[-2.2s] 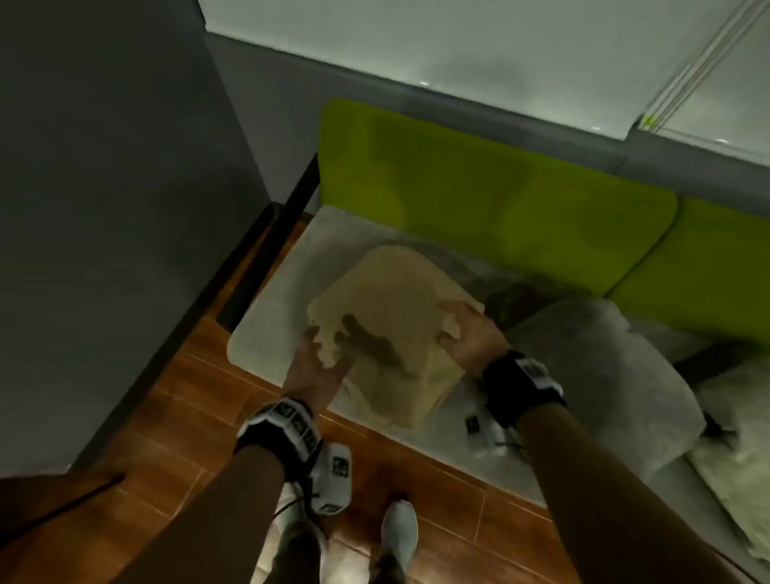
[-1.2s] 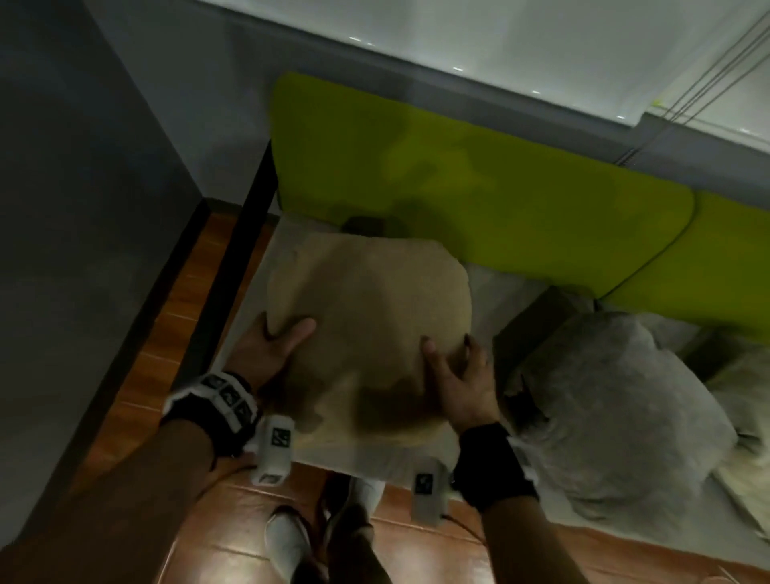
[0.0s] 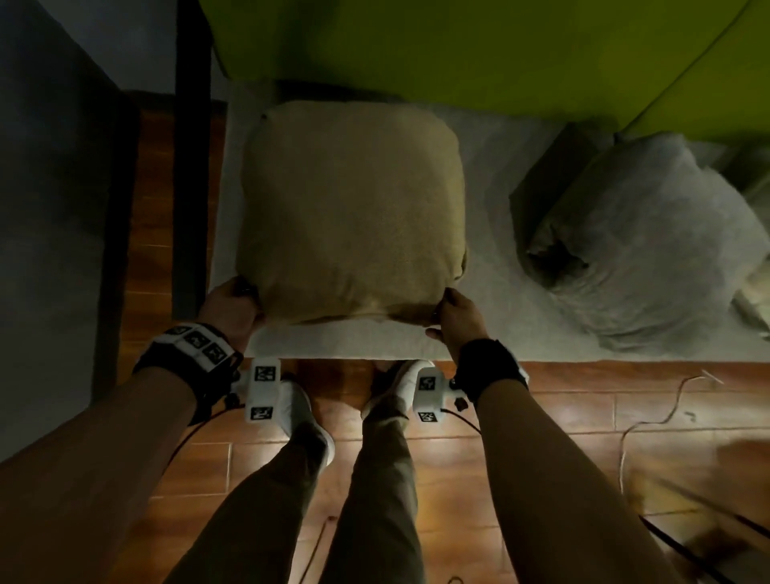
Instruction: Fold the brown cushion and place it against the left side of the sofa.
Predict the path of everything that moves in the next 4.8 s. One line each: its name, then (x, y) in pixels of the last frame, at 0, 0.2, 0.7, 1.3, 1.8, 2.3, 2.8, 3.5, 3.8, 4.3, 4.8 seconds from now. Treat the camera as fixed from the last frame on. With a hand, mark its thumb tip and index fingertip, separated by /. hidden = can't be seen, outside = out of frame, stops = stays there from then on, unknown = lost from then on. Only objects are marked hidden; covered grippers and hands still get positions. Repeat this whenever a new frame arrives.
brown cushion: (353, 212) (352, 210) (355, 225) (356, 221) (354, 222) (353, 228) (355, 225) (365, 227) (358, 229) (356, 233) (367, 228)
left hand: (258, 305)/(258, 283) (263, 308)/(273, 298) (257, 315)/(265, 307) (213, 334)/(211, 325) (207, 333)/(204, 322) (218, 336)/(218, 324) (227, 319)/(240, 317) (246, 293)/(242, 298) (212, 299)/(213, 296) (229, 335)/(215, 324) (391, 280)/(371, 182)
right hand: (437, 297)/(429, 286) (437, 312)/(431, 287) (483, 327)/(484, 333) (483, 326)/(478, 332) (488, 315)/(484, 322) (478, 349)/(482, 336) (487, 317)/(478, 321) (478, 313)/(475, 311) (472, 337)/(478, 326) (485, 352)/(490, 331) (416, 276)/(444, 231)

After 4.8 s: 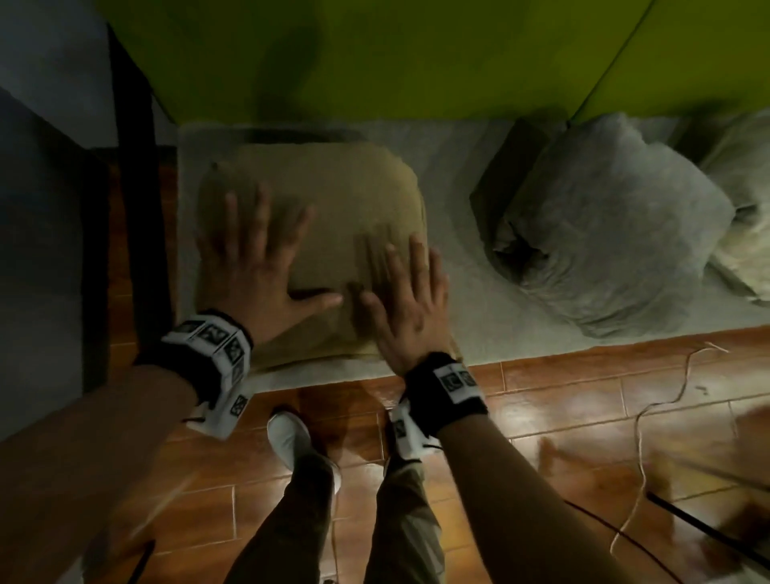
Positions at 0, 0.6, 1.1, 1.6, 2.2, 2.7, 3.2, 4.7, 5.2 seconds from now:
brown cushion: (315, 250) (321, 248) (317, 246) (314, 255) (308, 259) (302, 260) (305, 256) (307, 256) (321, 247)
left hand: (341, 300)/(306, 205) (352, 301)/(317, 232) (341, 297)/(307, 232) (295, 348)/(256, 309) (197, 364)/(206, 356) (179, 389)/(181, 389) (294, 357)/(246, 297) (200, 256)/(181, 221) (228, 145)/(224, 144)
right hand: (367, 292)/(390, 243) (381, 322)/(404, 282) (330, 320)/(349, 253) (325, 328)/(358, 261) (267, 370)/(251, 298) (247, 402)/(232, 387) (326, 362)/(342, 285) (430, 267)/(436, 235) (400, 167)/(391, 159)

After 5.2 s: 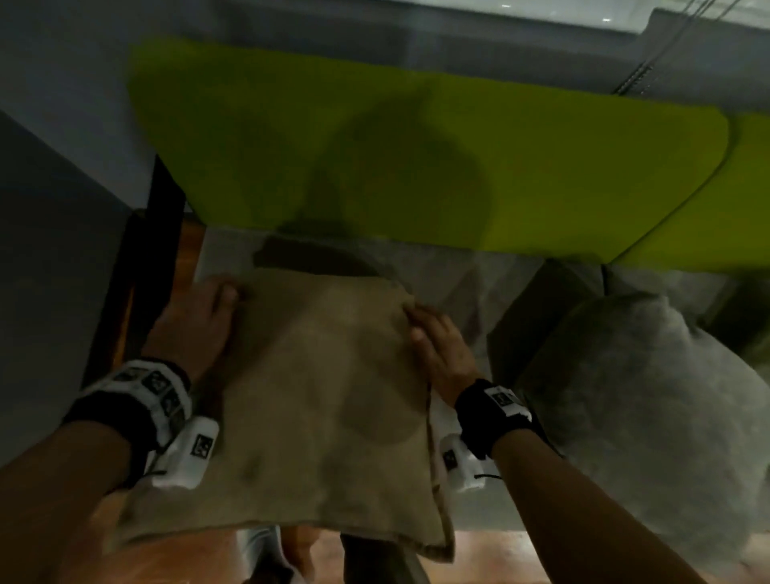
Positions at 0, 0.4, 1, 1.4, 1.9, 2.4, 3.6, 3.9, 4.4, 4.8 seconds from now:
brown cushion: (310, 407) (306, 411) (309, 411) (306, 416) (304, 420) (300, 416) (306, 382) (306, 384) (289, 386) (303, 394)
left hand: (235, 289)/(235, 280) (217, 304)/(228, 308) (218, 326)/(223, 334) (204, 341)/(217, 339) (199, 341)/(210, 342) (161, 284)/(160, 280) (293, 342)/(294, 292) (285, 346)/(285, 289) (240, 308)/(257, 263) (273, 334)/(269, 287)
right hand: (411, 330)/(405, 307) (406, 306)/(403, 318) (453, 299)/(450, 303) (438, 319)/(434, 308) (436, 307)/(430, 290) (453, 316)/(448, 296) (374, 344)/(373, 299) (395, 328)/(405, 290) (387, 331)/(388, 279) (366, 351)/(361, 306)

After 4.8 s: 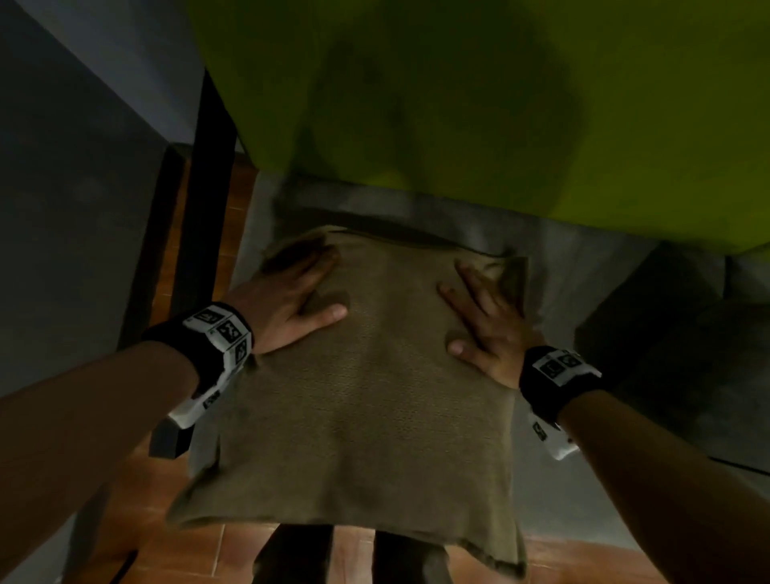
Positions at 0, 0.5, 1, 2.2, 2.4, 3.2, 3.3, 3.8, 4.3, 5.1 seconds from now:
brown cushion: (373, 385) (364, 379) (362, 355) (360, 331) (358, 339) (367, 329) (363, 319) (355, 318) (362, 337) (376, 375)
left hand: (342, 312)/(335, 253) (308, 334)/(302, 264) (338, 395)/(331, 323) (239, 346)/(229, 340) (340, 502)/(315, 393) (252, 480)/(243, 428) (219, 482)/(213, 452) (195, 498)/(184, 470) (281, 528)/(281, 449) (296, 383)/(237, 299)
right hand: (448, 342)/(441, 285) (477, 400)/(479, 334) (414, 421)/(415, 363) (532, 408)/(526, 389) (425, 522)/(449, 438) (467, 546)/(507, 461) (484, 552)/(510, 470) (524, 551)/(518, 542) (455, 553)/(449, 487) (474, 401)/(551, 362)

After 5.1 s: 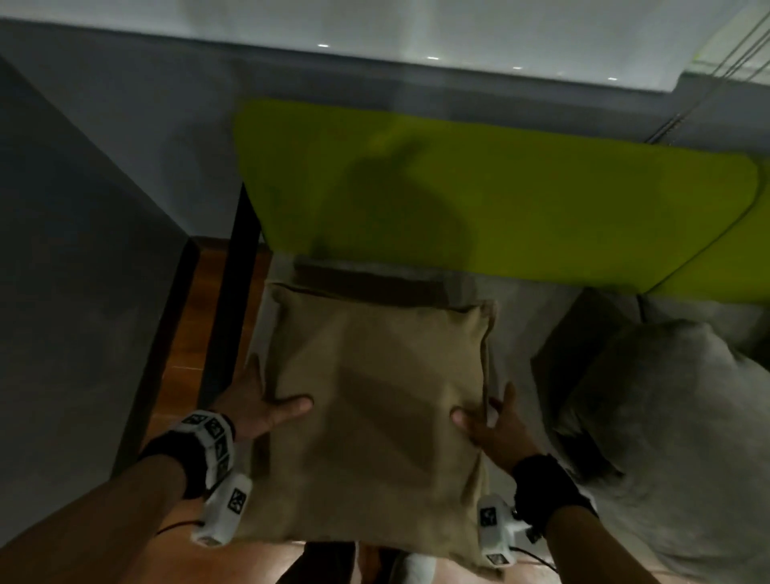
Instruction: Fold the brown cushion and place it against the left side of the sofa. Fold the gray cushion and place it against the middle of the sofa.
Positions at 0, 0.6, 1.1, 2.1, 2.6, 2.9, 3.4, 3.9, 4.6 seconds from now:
brown cushion: (373, 421) (382, 325) (370, 242) (342, 258) stops
gray cushion: (680, 446) (680, 446) (680, 446) (680, 446) (680, 446) (678, 440) (692, 413) (652, 413) (622, 391)
left hand: (313, 402)/(263, 348) (277, 327)/(259, 271) (266, 269)/(238, 209) (368, 381)/(376, 371) (723, 418)/(661, 357) (707, 413)/(625, 363) (738, 437)/(632, 379) (636, 418)/(601, 404) (601, 491)/(596, 476)
right hand: (449, 409)/(509, 382) (444, 346)/(481, 304) (399, 287)/(454, 228) (526, 394)/(543, 367) outside outside outside outside (734, 507)/(717, 481)

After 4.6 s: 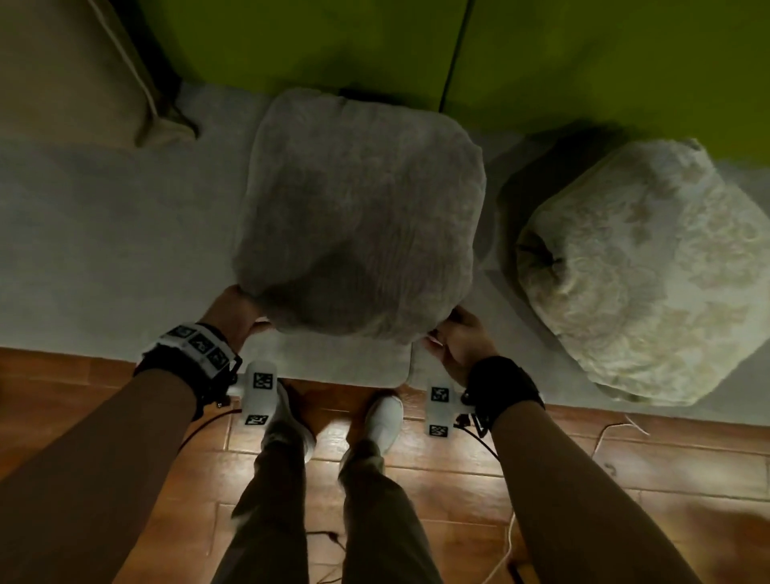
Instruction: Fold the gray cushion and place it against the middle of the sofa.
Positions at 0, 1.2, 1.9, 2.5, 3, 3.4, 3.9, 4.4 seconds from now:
gray cushion: (361, 217) (354, 227) (364, 226) (363, 227) (354, 230) (356, 230) (359, 240) (352, 224)
left hand: (277, 299)/(280, 286) (243, 321)/(243, 305) (221, 311)/(214, 306) (233, 310)/(226, 317) (216, 333)/(212, 328) (216, 290)/(165, 248) (350, 315)/(316, 225) (354, 306)/(330, 217)
right hand: (426, 322)/(424, 301) (500, 365)/(495, 352) (470, 368)/(464, 341) (473, 351)/(478, 352) (481, 346)/(481, 348) (496, 326)/(517, 292) (355, 323)/(404, 254) (378, 327)/(416, 280)

